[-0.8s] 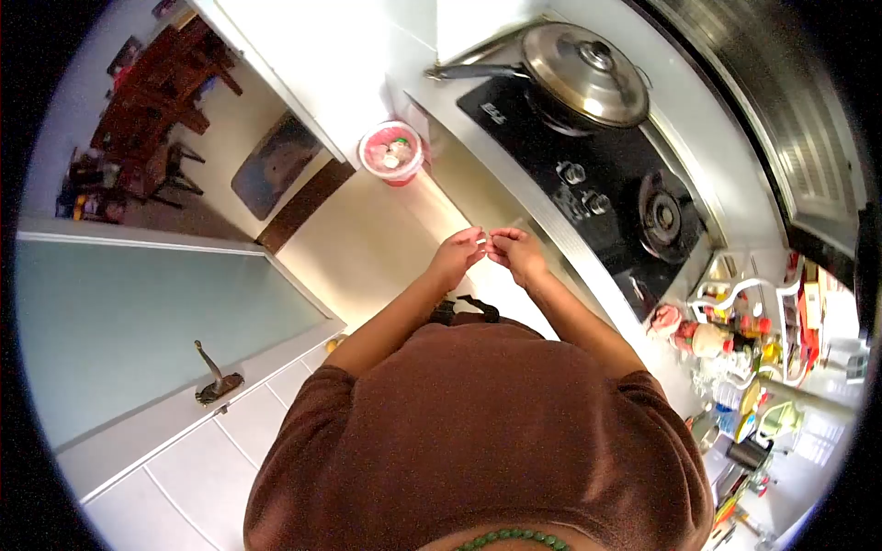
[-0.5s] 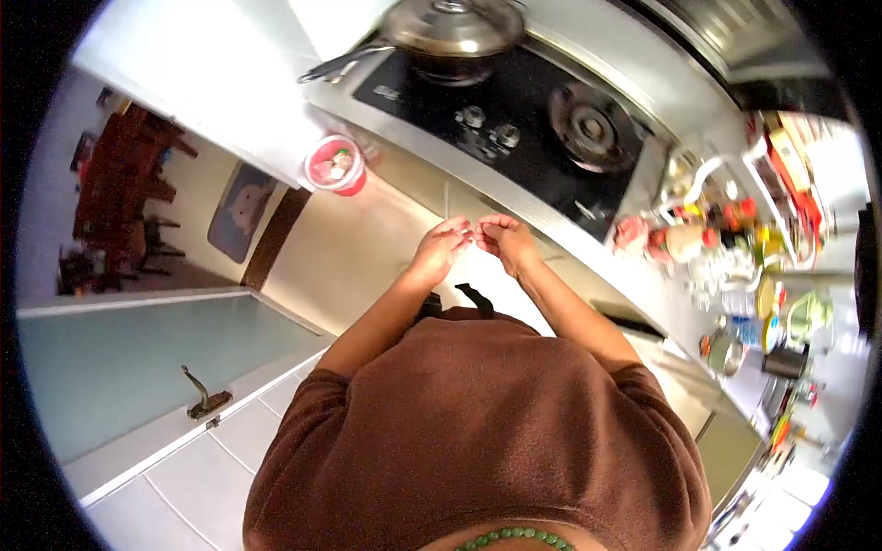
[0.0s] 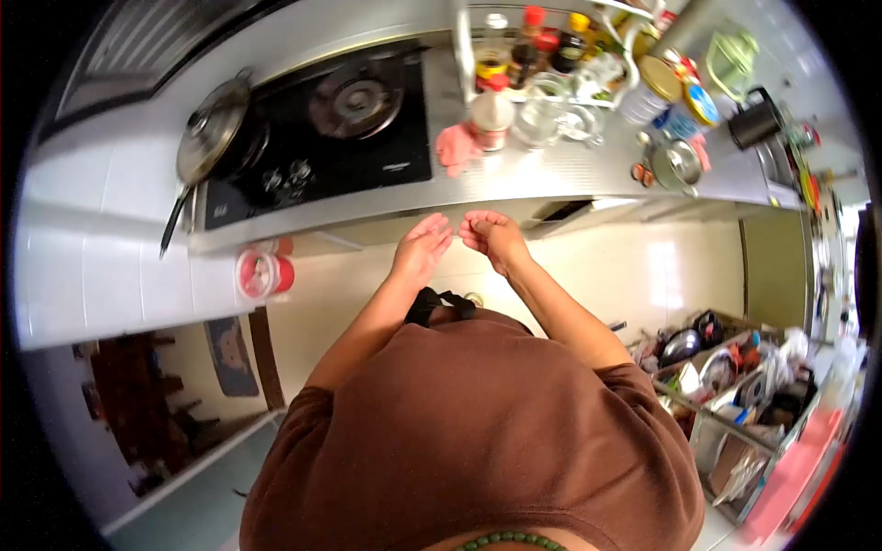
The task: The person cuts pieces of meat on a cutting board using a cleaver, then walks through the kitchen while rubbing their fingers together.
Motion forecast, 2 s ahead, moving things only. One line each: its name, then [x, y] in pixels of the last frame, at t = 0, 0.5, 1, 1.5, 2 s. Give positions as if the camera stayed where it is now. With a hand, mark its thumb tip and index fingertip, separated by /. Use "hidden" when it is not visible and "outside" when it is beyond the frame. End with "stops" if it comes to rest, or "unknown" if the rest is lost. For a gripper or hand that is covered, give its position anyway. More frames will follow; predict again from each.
left hand: [438, 230]/[439, 215] [572, 195]/[579, 189] [645, 230]/[647, 228] [725, 263]/[723, 261] [754, 263]/[752, 263]
right hand: [473, 219]/[467, 217] [601, 211]/[595, 205] [670, 248]/[667, 242] [739, 285]/[737, 279] [765, 284]/[762, 279]

